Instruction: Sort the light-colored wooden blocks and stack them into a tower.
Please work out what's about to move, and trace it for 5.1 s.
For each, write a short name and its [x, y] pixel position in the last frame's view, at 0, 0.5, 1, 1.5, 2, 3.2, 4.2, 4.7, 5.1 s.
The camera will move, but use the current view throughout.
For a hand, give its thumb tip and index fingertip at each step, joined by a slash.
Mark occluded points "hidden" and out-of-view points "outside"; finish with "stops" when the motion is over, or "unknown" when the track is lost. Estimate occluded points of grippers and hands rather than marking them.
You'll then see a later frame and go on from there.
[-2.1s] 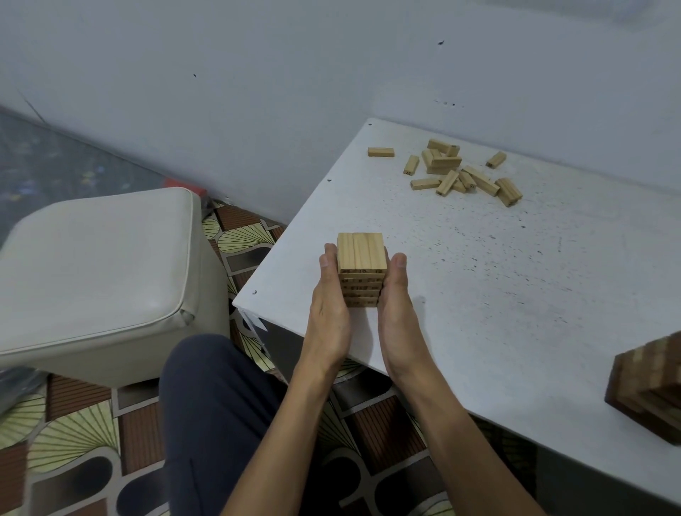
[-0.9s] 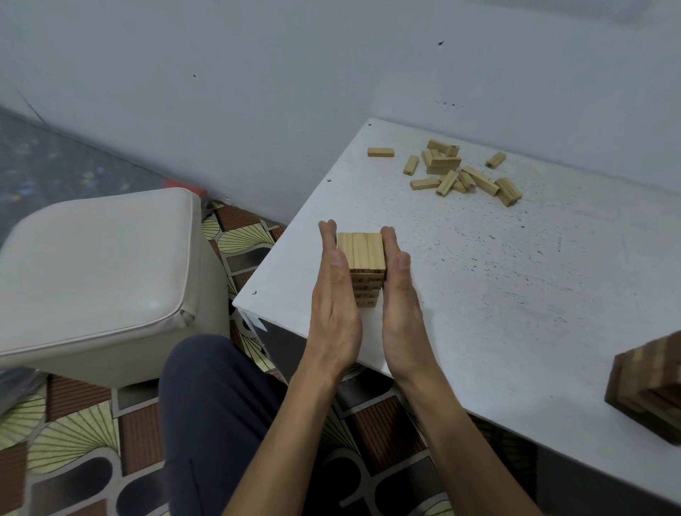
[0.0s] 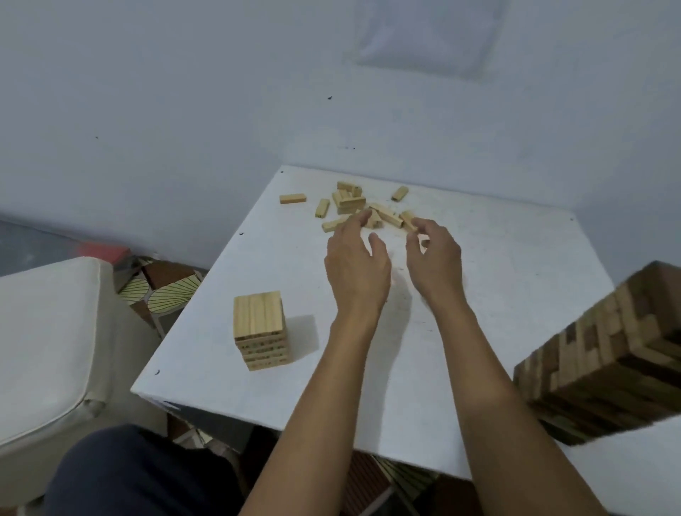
light wooden block: [333, 225] [349, 249] [366, 276] [386, 307] [394, 376] [403, 389] [396, 400] stops
light wooden block: [350, 223] [358, 217] [365, 236] [401, 306] [406, 375] [413, 378] [397, 383] stops
light wooden block: [397, 242] [403, 243] [407, 244] [420, 302] [418, 365] [427, 373] [398, 372] stops
left hand: [371, 232]/[368, 209] [349, 229]/[341, 210] [350, 247]/[350, 239] [382, 312]/[383, 286] [404, 395]/[405, 341] [409, 402]/[425, 351] [388, 400]/[395, 356] [384, 398]/[391, 358] [384, 399]/[393, 362]
right hand: [412, 233]/[412, 221] [409, 233]/[409, 216] [422, 251]/[417, 242] [424, 295]/[426, 306] [428, 365]/[426, 367] [417, 381]/[423, 377] [410, 408]/[411, 371] [406, 405]/[411, 387] [407, 405]/[414, 376]

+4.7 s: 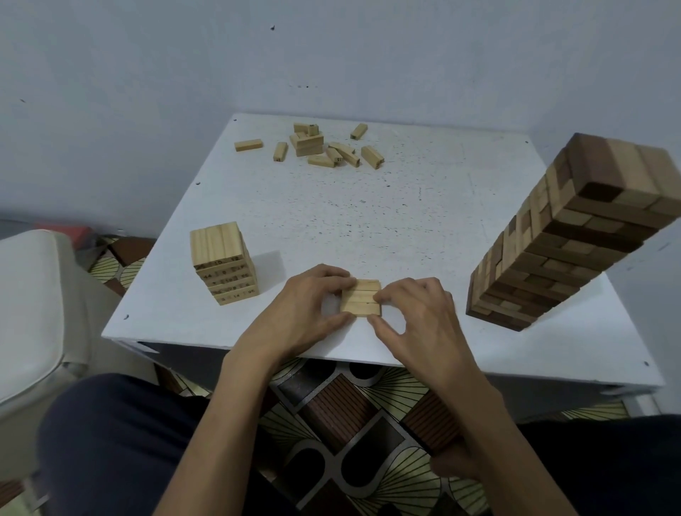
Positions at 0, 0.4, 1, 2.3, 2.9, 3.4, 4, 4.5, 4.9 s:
light wooden block: [361, 309] [361, 308] [363, 309] [360, 307] [360, 302] [266, 252] [213, 248] stops
light wooden block: [361, 297] [362, 296] [364, 297] [361, 295] [360, 290] [262, 236] [209, 236] stops
light wooden block: [363, 285] [363, 286] [363, 286] [362, 283] [358, 279] [260, 222] [208, 223] stops
left hand: [351, 313]/[356, 278] [351, 313]/[358, 281] [355, 311]/[360, 278] [352, 313]/[358, 293] [356, 314]/[359, 249] [253, 268]/[242, 187] [204, 261]/[185, 204] [144, 218]/[150, 193] [177, 250]/[173, 221]
right hand: [372, 316]/[377, 301] [371, 314]/[378, 290] [369, 316]/[372, 282] [369, 313]/[372, 286] [367, 313]/[370, 270] [278, 266]/[276, 200] [225, 257]/[217, 199] [218, 206]/[241, 171] [235, 237]/[237, 203]

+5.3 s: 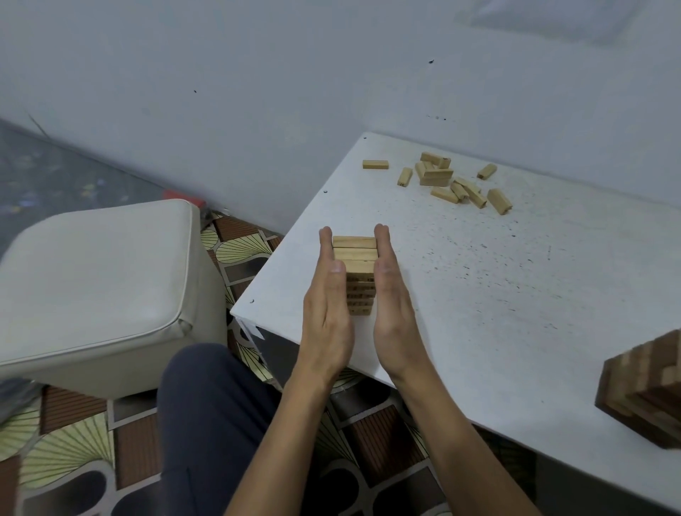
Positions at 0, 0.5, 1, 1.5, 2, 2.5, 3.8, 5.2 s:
left hand: [337, 262]/[327, 230] [341, 261]/[320, 222] [342, 264]/[318, 222] [331, 263]/[313, 225] [334, 271]/[328, 235] [343, 265]/[310, 204] [351, 287]/[346, 244] [349, 291]/[343, 248]
right hand: [378, 264]/[381, 229] [366, 271]/[383, 226] [362, 273]/[372, 226] [371, 271]/[386, 226] [384, 264]/[378, 233] [362, 279]/[388, 206] [357, 287]/[359, 247] [357, 297]/[362, 253]

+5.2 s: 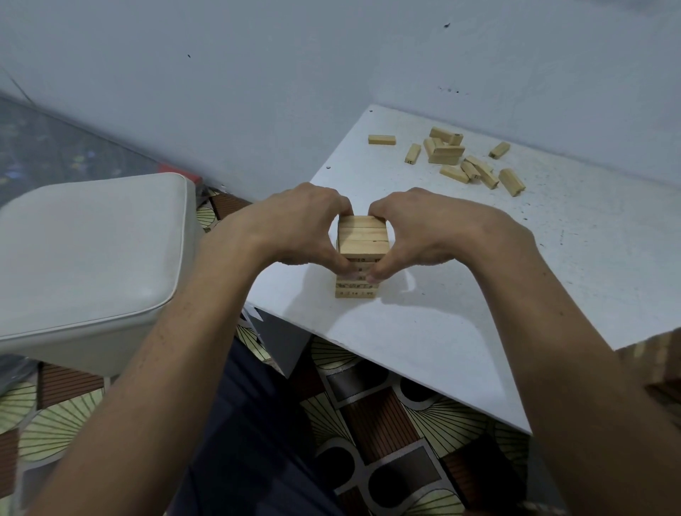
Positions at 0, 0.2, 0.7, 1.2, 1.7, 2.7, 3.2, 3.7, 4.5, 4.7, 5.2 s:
left hand: [355, 272]/[348, 227] [361, 277]/[361, 196] [318, 233]/[326, 212] [325, 234]/[344, 220] [326, 233]/[326, 208] [320, 233]/[331, 212] [327, 232]/[345, 219] [323, 232]/[328, 217] [505, 184]/[516, 171] [484, 182]/[488, 168] [470, 181]/[472, 165]
right hand: [363, 279]/[368, 232] [362, 276]/[358, 193] [407, 235]/[388, 212] [395, 233]/[369, 218] [406, 232]/[385, 210] [408, 227]/[381, 210] [397, 228]/[366, 219] [407, 232]/[381, 219] [536, 191]/[526, 178] [526, 181]/[521, 171] [497, 182]/[493, 165]

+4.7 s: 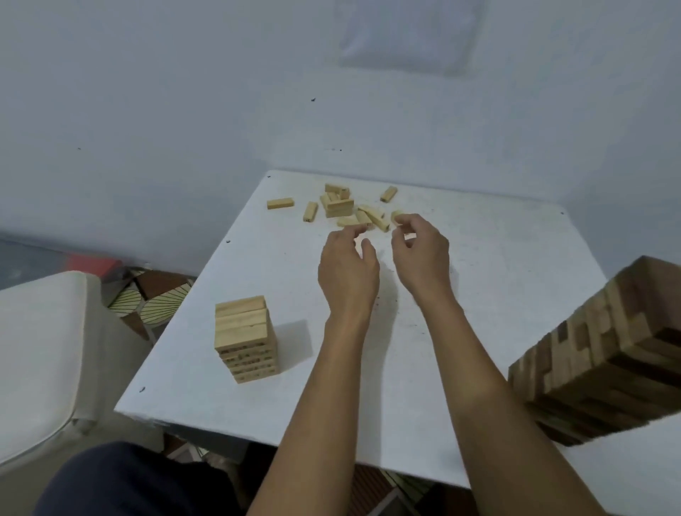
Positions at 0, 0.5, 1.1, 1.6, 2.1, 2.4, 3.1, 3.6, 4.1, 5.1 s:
light wooden block: [348, 221] hidden hidden hidden [389, 355] [393, 351] [393, 347] [387, 354] [386, 360] [387, 371]
light wooden block: [363, 218] [362, 215] [374, 235] [390, 296] [391, 330] [390, 337] [382, 338] [377, 349] [374, 358] [374, 367]
light wooden block: [379, 221] [375, 219] [391, 245] [412, 312] [416, 340] [415, 343] [406, 346] [398, 359] [399, 362] [401, 376]
left hand: [362, 237]/[364, 223] [363, 230]/[363, 215] [369, 251]/[372, 235] [372, 323]/[381, 306] [391, 362]/[384, 342] [395, 358]/[387, 349] [368, 354]/[377, 341] [365, 361]/[386, 322] [380, 371]/[384, 333] [376, 382]/[382, 352]
right hand: [399, 229]/[395, 219] [386, 228]/[380, 213] [404, 253]/[399, 250] [427, 321]/[422, 314] [433, 348]/[430, 343] [425, 352]/[424, 349] [386, 360]/[400, 350] [398, 373]/[398, 358] [400, 379]/[398, 362] [399, 398]/[394, 368]

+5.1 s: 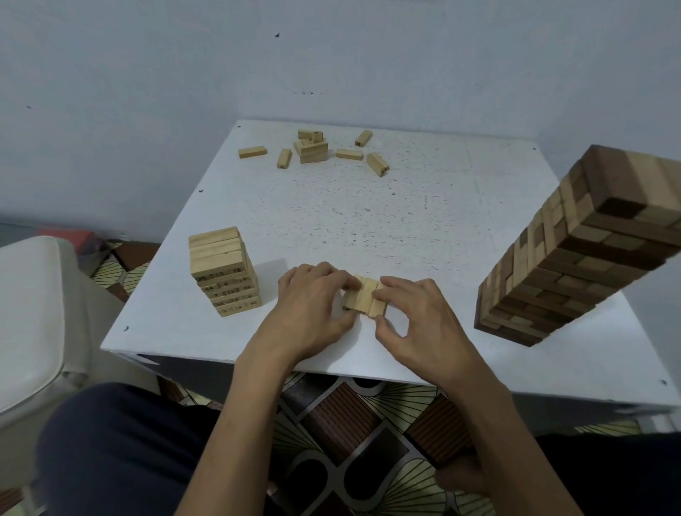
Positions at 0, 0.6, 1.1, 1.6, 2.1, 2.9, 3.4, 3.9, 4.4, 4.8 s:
light wooden block: [365, 296] [366, 298] [366, 298] [368, 299] [240, 246] [205, 243] stops
light wooden block: [352, 294] [354, 296] [353, 297] [352, 299] [220, 249] [189, 248] stops
light wooden block: [378, 300] [380, 300] [380, 300] [385, 299] [263, 244] [226, 239] [227, 239] [227, 240] [225, 240] hidden
left hand: [354, 305]/[359, 280] [365, 317]/[370, 274] [363, 314]/[370, 264] [366, 320]/[366, 240] [242, 272]/[229, 192] [212, 266]/[193, 203] [208, 272]/[187, 202] [214, 272]/[195, 200] [192, 248]/[182, 190] [293, 213]/[314, 178]
right hand: [377, 318]/[371, 293] [372, 314]/[368, 287] [371, 317]/[371, 277] [376, 322]/[373, 262] [258, 271]/[246, 201] [220, 265]/[203, 208] [227, 267]/[205, 211] [229, 265]/[208, 210] [234, 238]/[231, 188] [350, 189]/[340, 172]

